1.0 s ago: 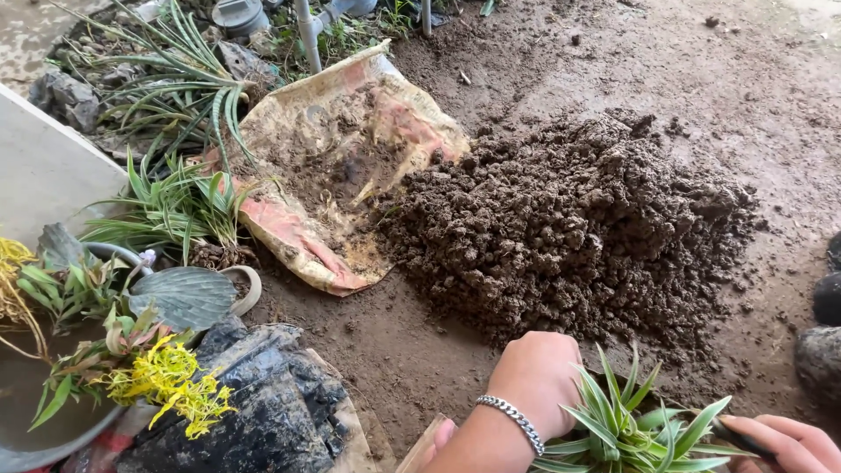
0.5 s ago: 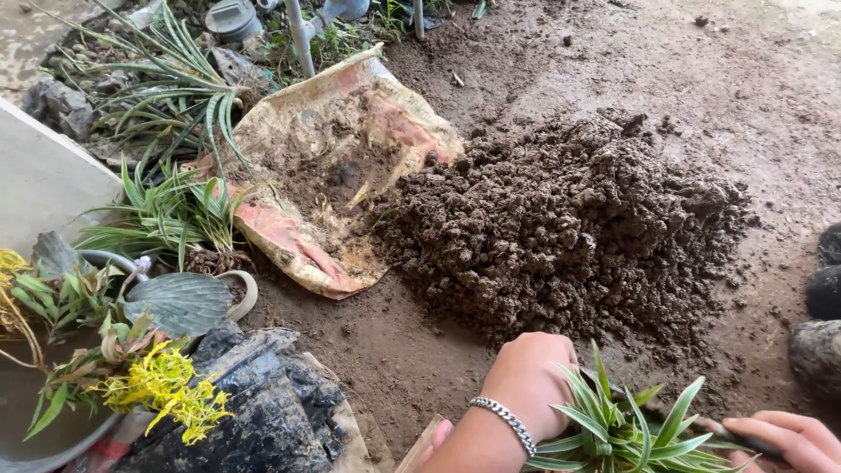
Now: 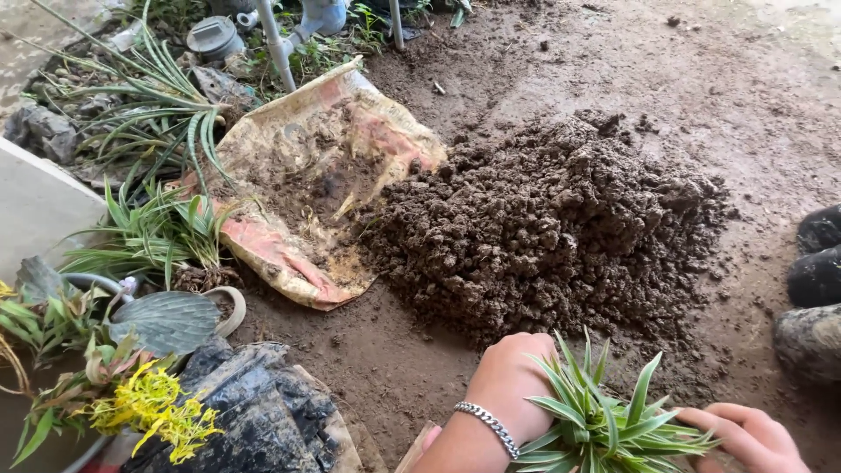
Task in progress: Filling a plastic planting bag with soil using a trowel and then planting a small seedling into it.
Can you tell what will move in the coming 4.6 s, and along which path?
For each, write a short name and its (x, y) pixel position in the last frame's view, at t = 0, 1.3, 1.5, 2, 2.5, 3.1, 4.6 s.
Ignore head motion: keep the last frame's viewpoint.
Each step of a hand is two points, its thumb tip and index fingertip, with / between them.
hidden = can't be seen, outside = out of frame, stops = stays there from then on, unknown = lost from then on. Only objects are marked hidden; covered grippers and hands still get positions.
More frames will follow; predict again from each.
striped green spider plant seedling: (601, 423) (605, 416) (617, 410) (626, 422) (635, 435) (601, 416) (608, 413)
small metal trowel with dark handle: (677, 420) (618, 361) (620, 366) (686, 365) outside outside outside
left hand: (538, 383)/(545, 400) (569, 449)/(572, 429) (583, 455)/(569, 443) (593, 444)/(567, 447) (558, 427)/(594, 416) (499, 424)/(520, 419) (534, 447)/(543, 433)
right hand: (696, 454)/(683, 415) (629, 373)/(626, 370) (630, 377)/(626, 372) (719, 401)/(712, 385) outside outside outside

